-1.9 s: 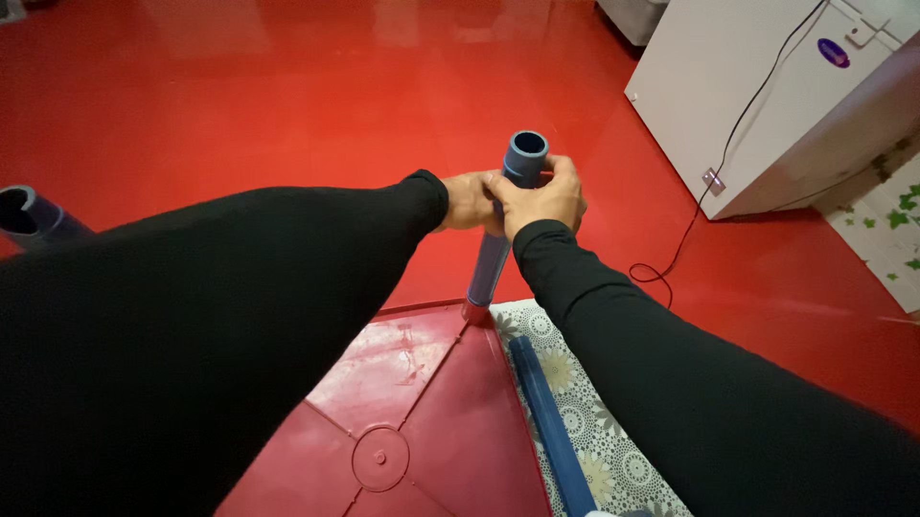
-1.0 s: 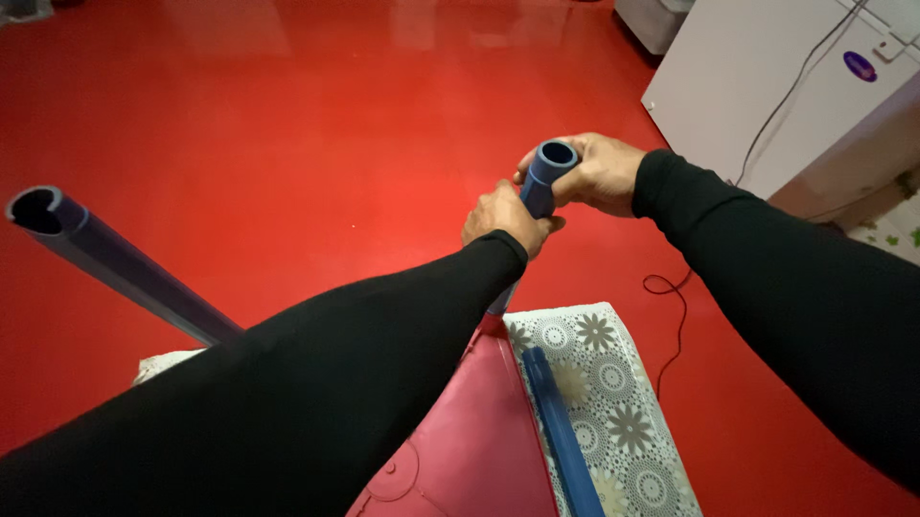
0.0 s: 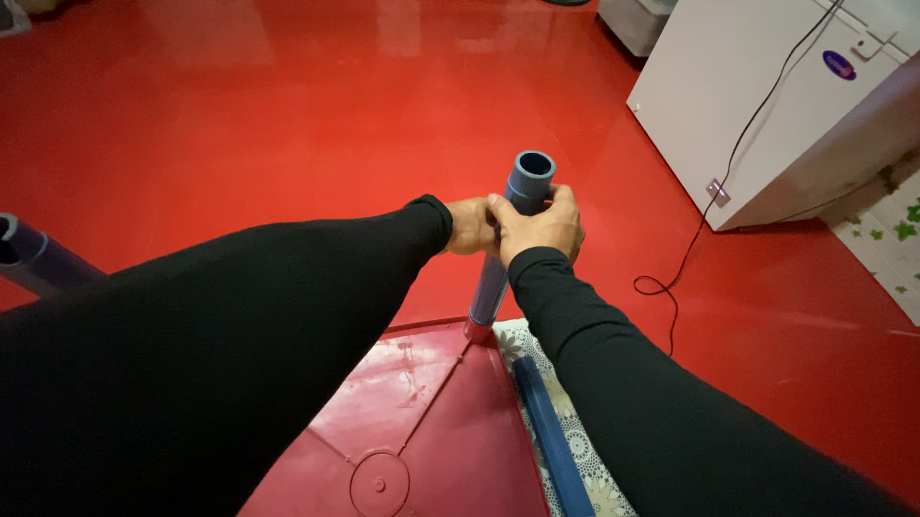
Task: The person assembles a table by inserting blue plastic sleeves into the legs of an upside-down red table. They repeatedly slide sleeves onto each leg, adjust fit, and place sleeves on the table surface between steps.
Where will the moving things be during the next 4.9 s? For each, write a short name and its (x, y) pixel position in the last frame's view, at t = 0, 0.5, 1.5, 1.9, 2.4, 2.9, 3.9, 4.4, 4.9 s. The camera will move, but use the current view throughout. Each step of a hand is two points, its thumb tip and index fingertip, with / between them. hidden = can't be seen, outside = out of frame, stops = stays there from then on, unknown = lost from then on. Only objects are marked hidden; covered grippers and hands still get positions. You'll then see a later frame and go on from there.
blue plastic tube leg: (505, 248) (510, 239) (506, 232) (505, 233) (513, 235) (514, 237) (514, 229) stops
left hand: (502, 248)/(507, 239) (535, 248)/(496, 219) (515, 244)/(514, 214) (511, 239)/(514, 220) (556, 229)/(507, 201) (546, 259)/(520, 200) (541, 240)/(498, 202) (542, 245)/(498, 190) (502, 247)/(518, 222)
right hand: (492, 199)/(545, 193) (527, 209)/(519, 193) (508, 176)/(541, 145) (502, 179)/(535, 175) (553, 198)/(512, 170) (565, 201)/(511, 173) (532, 197)/(517, 166) (552, 197)/(517, 169) (490, 196)/(546, 184)

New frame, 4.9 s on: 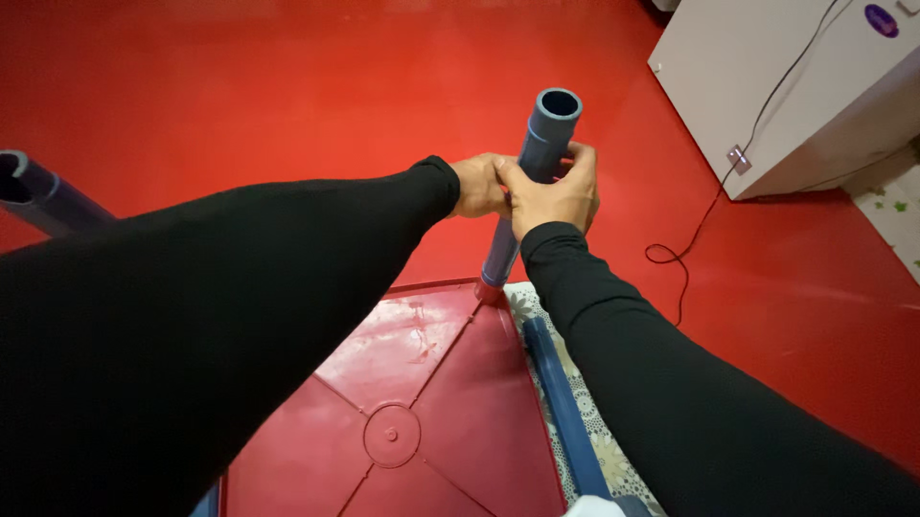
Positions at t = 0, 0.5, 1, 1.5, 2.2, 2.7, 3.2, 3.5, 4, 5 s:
left hand: (512, 216)/(528, 191) (542, 219)/(505, 184) (542, 225)/(497, 183) (526, 225)/(529, 199) (546, 221)/(506, 187) (529, 222)/(495, 201) (518, 213)/(532, 185) (525, 219)/(539, 192) (543, 215)/(505, 178) (518, 226)/(531, 199)
right hand: (502, 162)/(561, 151) (526, 173)/(531, 149) (565, 186)/(532, 149) (517, 165)/(573, 123) (536, 177)/(536, 151) (563, 186)/(526, 148) (511, 169)/(540, 153) (510, 167)/(552, 161) (521, 177)/(514, 156) (505, 174)/(530, 142)

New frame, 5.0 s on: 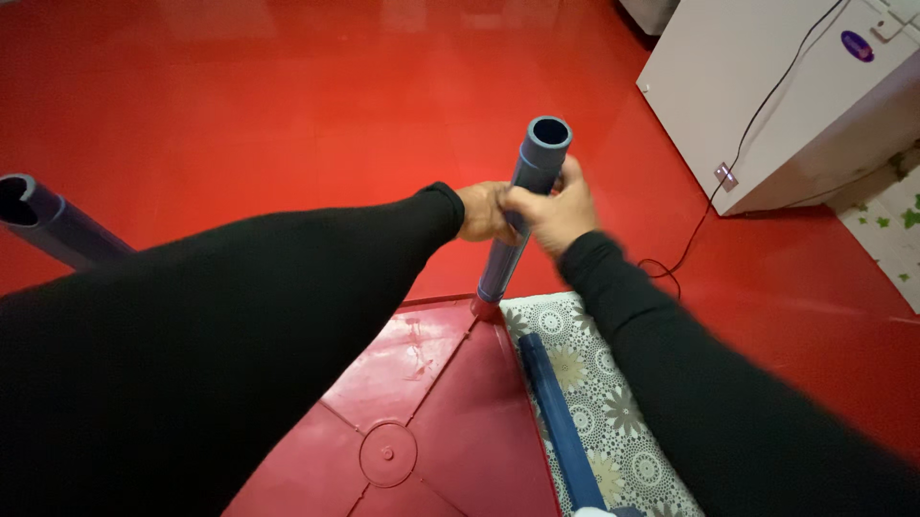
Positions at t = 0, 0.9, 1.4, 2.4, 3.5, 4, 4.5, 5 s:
blue plastic tube leg: (516, 217) (530, 210) (524, 211) (515, 222) (520, 212) (513, 213) (515, 206) (537, 164)
left hand: (517, 243)/(530, 217) (561, 221)/(502, 201) (536, 249)/(520, 209) (529, 247)/(506, 215) (513, 247)/(515, 231) (506, 244)/(532, 228) (536, 227)/(503, 227) (548, 214)/(503, 176)
right hand: (504, 194)/(528, 163) (544, 198)/(523, 169) (550, 201)/(518, 170) (509, 201)/(523, 195) (492, 208)/(525, 193) (498, 200)/(519, 191) (525, 205)/(504, 180) (542, 152)/(535, 112)

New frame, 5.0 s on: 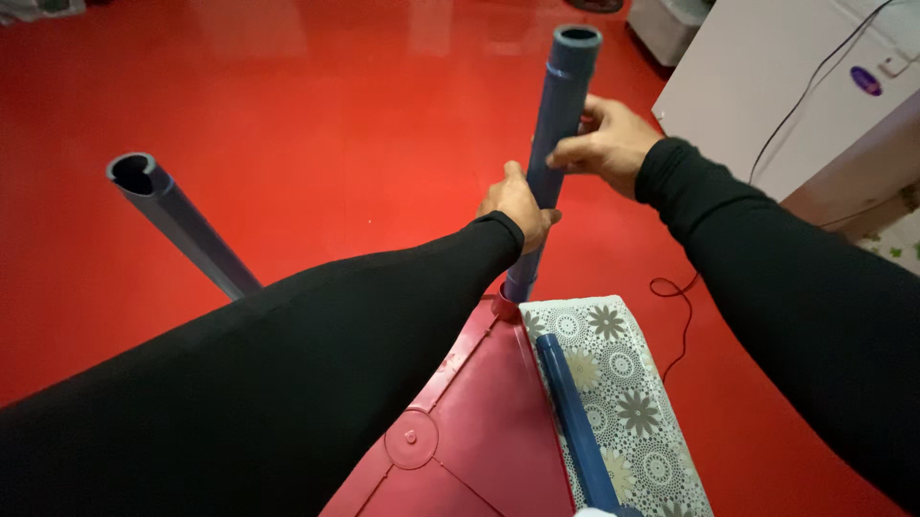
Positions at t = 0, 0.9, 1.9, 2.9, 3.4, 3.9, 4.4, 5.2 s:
blue plastic tube leg: (546, 169) (538, 292) (641, 371) (623, 447) (622, 460) (557, 403) stops
left hand: (555, 216)/(514, 181) (534, 246)/(520, 261) (571, 368)/(542, 339) (632, 453)/(596, 417) (613, 453)/(596, 411) (588, 433)/(565, 389) (469, 418)/(442, 366) (317, 403)/(259, 345)
right hand: (551, 157)/(545, 122) (541, 293)/(538, 277) (620, 348)/(627, 336) (610, 450)/(628, 424) (614, 465)/(632, 438) (604, 449)/(642, 405) (511, 422)/(542, 345) (397, 402)/(426, 285)

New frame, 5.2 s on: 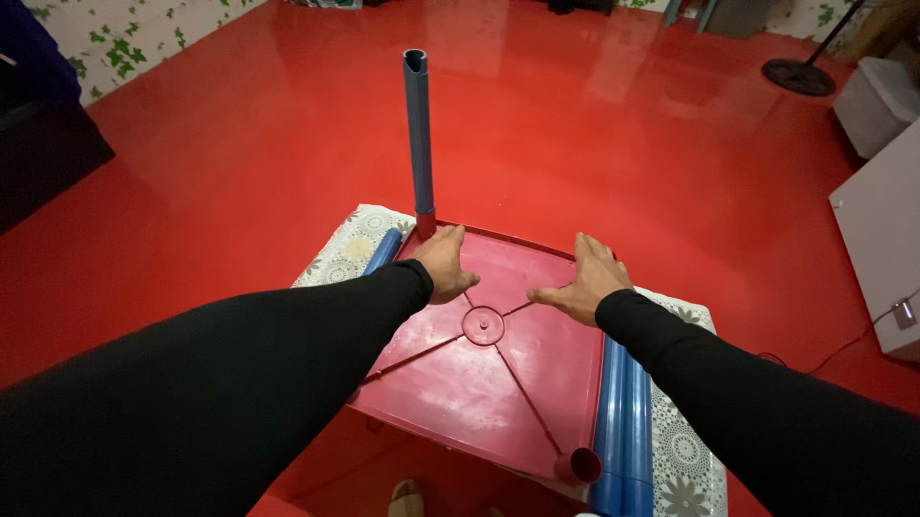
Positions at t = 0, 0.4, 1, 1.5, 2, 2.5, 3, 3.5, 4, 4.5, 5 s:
blue tube leg with broken tip: (420, 136) (420, 136) (420, 136) (434, 95) (422, 85) (410, 82) (422, 89) (438, 72) (426, 66) (419, 65) (420, 58)
left hand: (477, 277)/(457, 224) (473, 224)/(452, 180) (460, 163)/(435, 141) (468, 120)/(438, 85) (469, 105)/(472, 92) (462, 108)/(443, 81) (478, 115)/(452, 93) (455, 120)/(463, 110) (452, 117)/(465, 107) (469, 118)/(436, 95) (477, 108)/(438, 85)
right hand: (531, 299)/(585, 233) (509, 239)/(564, 178) (484, 166)/(540, 122) (458, 83)/(504, 63) (443, 60)/(479, 55) (443, 68)/(460, 47) (466, 81)/(455, 51) (443, 67)/(493, 60) (436, 69)/(468, 70) (455, 84)/(451, 59) (464, 80)/(453, 65)

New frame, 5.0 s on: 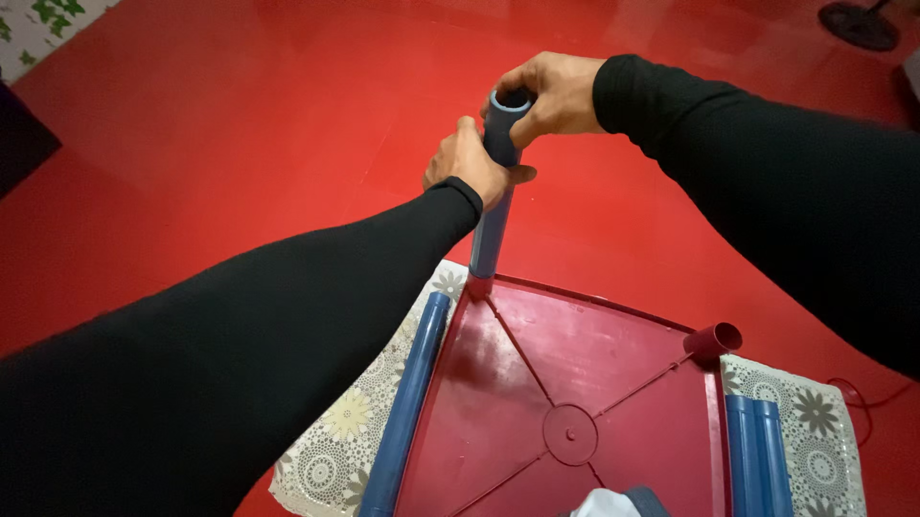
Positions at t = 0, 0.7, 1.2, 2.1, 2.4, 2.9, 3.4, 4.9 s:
left hand: (532, 174)/(477, 139) (497, 190)/(504, 181) (529, 191)/(486, 152) (502, 191)/(507, 185) (497, 192)/(500, 183) (529, 199)/(483, 168) (514, 209)/(489, 162) (531, 188)/(483, 167)
right hand: (519, 144)/(498, 117) (489, 129)/(524, 123) (508, 139)/(501, 121) (480, 139)/(534, 96) (486, 132)/(526, 129) (513, 153)/(508, 140) (526, 159)/(504, 145) (508, 147)/(492, 125)

